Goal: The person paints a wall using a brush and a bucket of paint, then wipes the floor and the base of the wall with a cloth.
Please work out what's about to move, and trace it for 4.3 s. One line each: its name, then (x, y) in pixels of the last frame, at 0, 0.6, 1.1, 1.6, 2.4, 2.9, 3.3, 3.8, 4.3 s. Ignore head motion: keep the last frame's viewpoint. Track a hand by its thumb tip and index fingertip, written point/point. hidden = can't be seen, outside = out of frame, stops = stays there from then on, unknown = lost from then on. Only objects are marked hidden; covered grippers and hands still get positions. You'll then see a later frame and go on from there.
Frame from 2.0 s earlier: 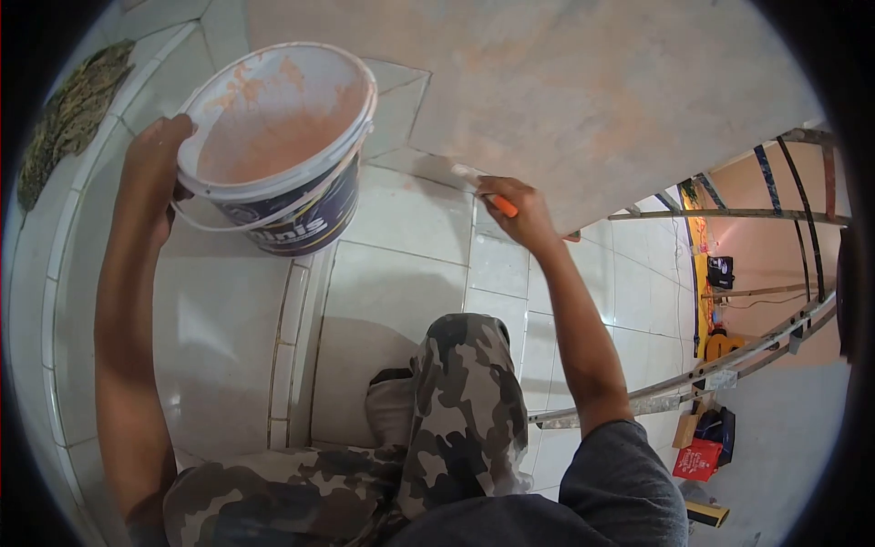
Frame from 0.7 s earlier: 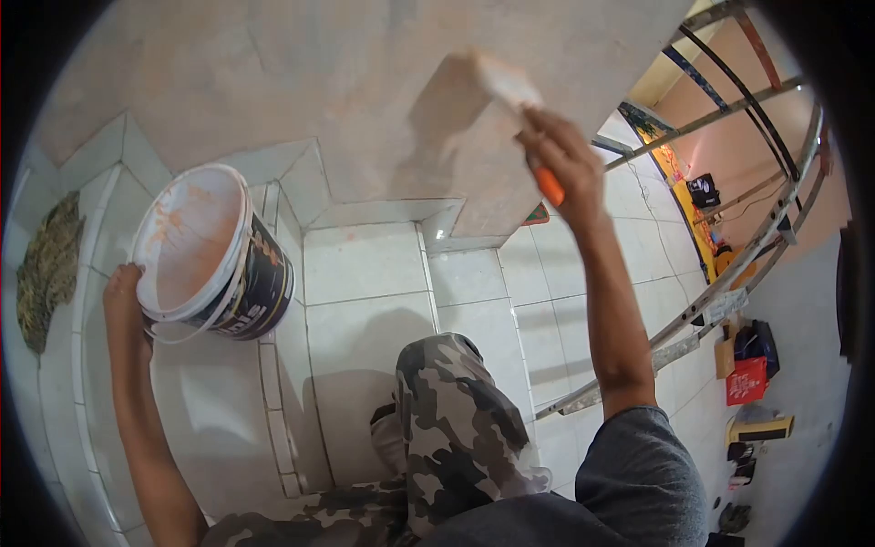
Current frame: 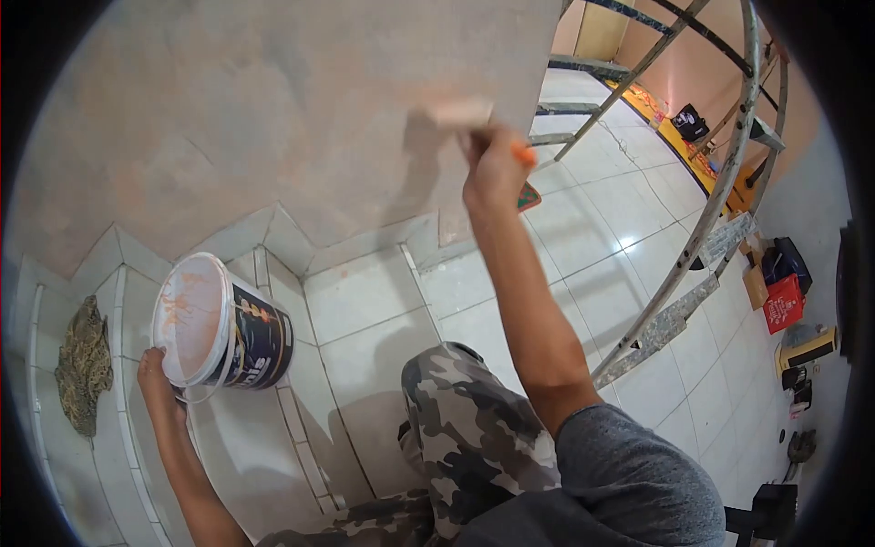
paint bucket: (221, 325) (222, 326) (221, 328) (216, 325) (212, 328) (201, 396) stops
paintbrush with orange handle tip: (479, 123) (499, 236) (510, 176) (411, 254) (379, 241) (187, 285) (94, 342) (250, 196) (581, 113)
patterned olive cloth: (83, 365) (83, 365) (83, 365) (83, 365) (83, 365) (83, 365) (83, 365) (84, 358) (192, 266)
left hand: (159, 348)/(164, 349) (157, 346)/(163, 346) (159, 351)/(166, 351) (157, 351)/(162, 354) (157, 351)/(162, 358) (146, 425)/(149, 422) (79, 418)/(83, 432) (73, 348)/(67, 356) (143, 288)/(109, 193)
right hand: (495, 127)/(496, 120) (510, 230)/(510, 231) (531, 186)/(527, 181) (426, 260)/(424, 250) (395, 230)/(392, 230) (192, 254)/(206, 251) (84, 331)/(93, 317) (280, 173)/(285, 165) (665, 161)/(633, 138)

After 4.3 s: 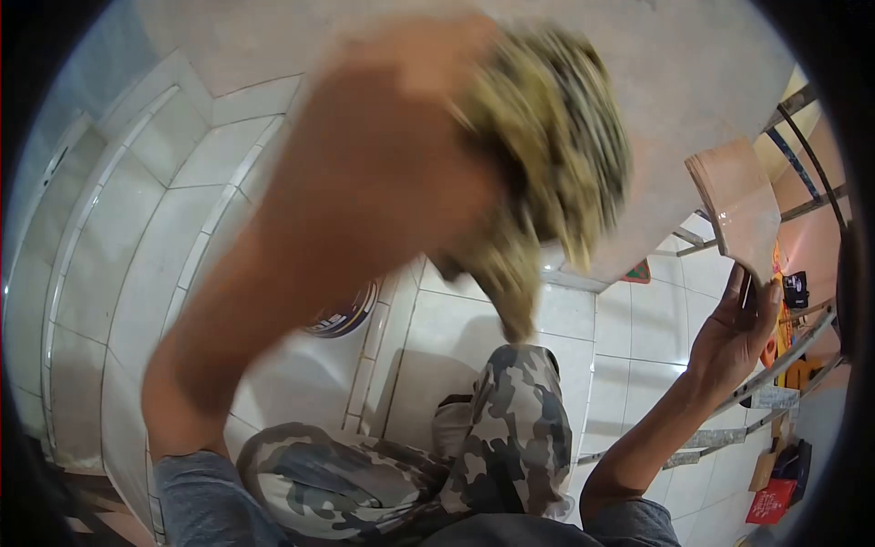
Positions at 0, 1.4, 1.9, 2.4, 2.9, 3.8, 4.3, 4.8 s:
paintbrush with orange handle tip: (748, 239) (481, 268) (448, 214) (315, 162) (285, 143) (213, 151) (226, 149) (183, 149)
patterned olive cloth: (536, 164) (526, 315) (526, 315) (489, 291) (467, 277) (517, 279) (401, 225) (441, 265)
left hand: (459, 139)/(492, 50) (491, 293)/(493, 307) (430, 243)/(432, 249) (281, 186)/(287, 192) (247, 187)/(265, 179) (190, 189)/(208, 189) (194, 196)/(206, 191) (155, 203)/(169, 194)
right hand: (778, 300)/(768, 275) (473, 303)/(489, 283) (530, 287)/(532, 280) (541, 284)/(542, 296) (437, 275)/(438, 248) (543, 257)/(542, 239) (362, 198)/(374, 191) (476, 236)/(480, 231)

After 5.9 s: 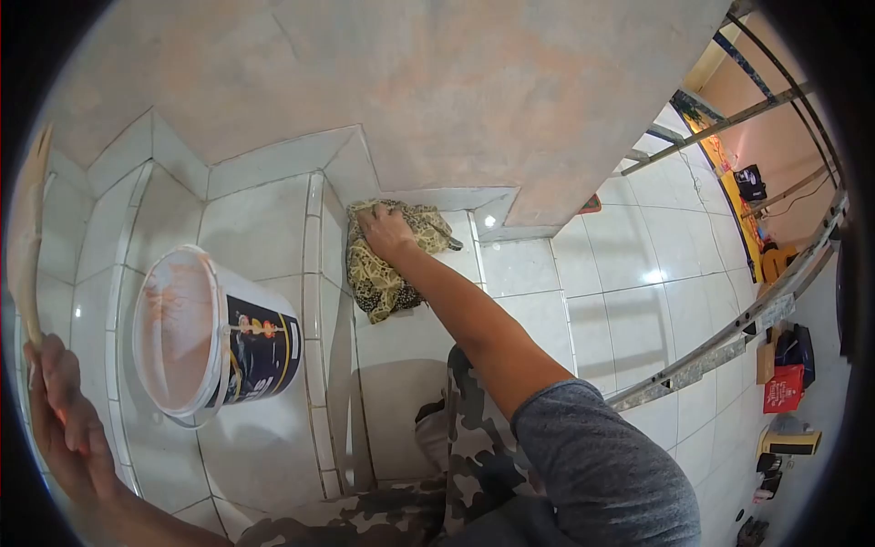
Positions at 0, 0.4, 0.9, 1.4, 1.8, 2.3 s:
paintbrush with orange handle tip: (27, 280) (28, 287) (43, 250) hidden hidden hidden
patterned olive cloth: (392, 257) (418, 250) (430, 258) (481, 263) (565, 279) (518, 260)
left hand: (35, 368)/(41, 343) (38, 364)/(45, 360) (46, 317)/(58, 315) (65, 299)/(78, 291) (70, 278)/(84, 266) (64, 284)/(78, 267)
right hand: (370, 230)/(359, 209) (473, 242)/(472, 210) (412, 294)/(400, 258) (491, 304)/(472, 285) (538, 279)/(545, 263) (478, 269)/(473, 262)

